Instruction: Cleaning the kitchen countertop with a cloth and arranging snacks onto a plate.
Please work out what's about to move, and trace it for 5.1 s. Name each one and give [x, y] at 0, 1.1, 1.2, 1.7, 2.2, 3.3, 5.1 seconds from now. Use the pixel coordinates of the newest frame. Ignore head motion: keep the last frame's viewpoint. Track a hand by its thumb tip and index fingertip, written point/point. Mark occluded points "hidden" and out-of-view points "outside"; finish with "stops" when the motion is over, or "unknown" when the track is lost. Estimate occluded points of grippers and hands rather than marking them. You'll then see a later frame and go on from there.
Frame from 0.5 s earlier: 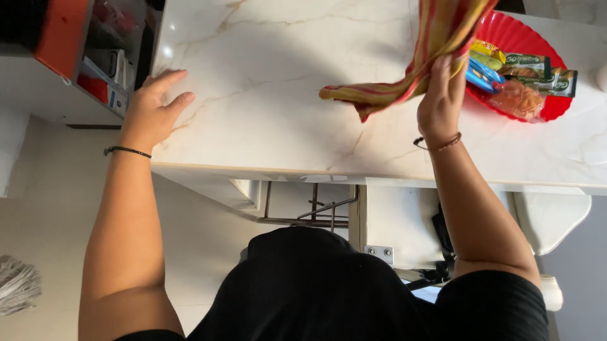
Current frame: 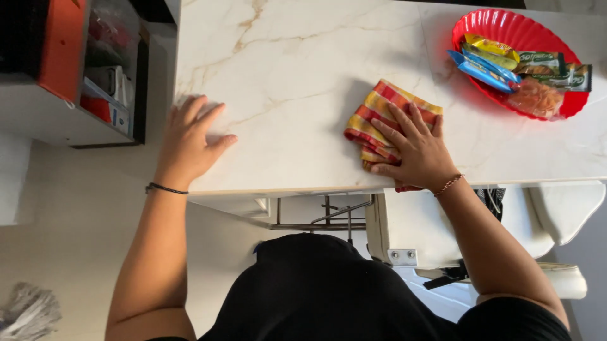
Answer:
red and yellow checkered cloth: [391, 128] [280, 83] [279, 110] [505, 163] outside [595, 175] outside
left hand: [234, 139]/[220, 109] [236, 139]/[203, 86] [234, 138]/[202, 87] [233, 140]/[214, 101] [221, 134]/[203, 106] [239, 132]/[220, 102] [226, 137]/[210, 112]
right hand: [371, 174]/[372, 124] [260, 122]/[272, 73] [270, 154]/[273, 110] [497, 193]/[498, 175] outside [561, 164]/[581, 161] outside

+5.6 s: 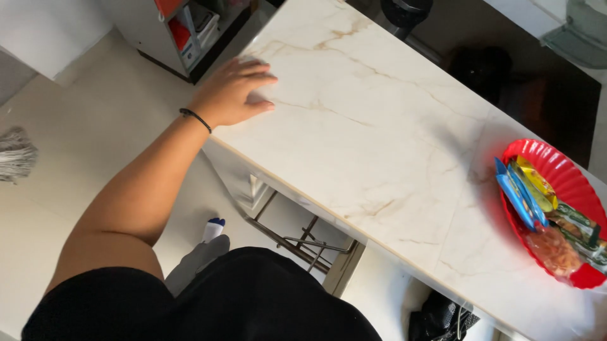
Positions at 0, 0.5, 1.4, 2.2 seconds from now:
red and yellow checkered cloth: [575, 326] [471, 291] [293, 39] [377, 164]
left hand: [271, 107]/[273, 79] [265, 120]/[263, 80] [248, 140]/[260, 75] [262, 120]/[264, 65]

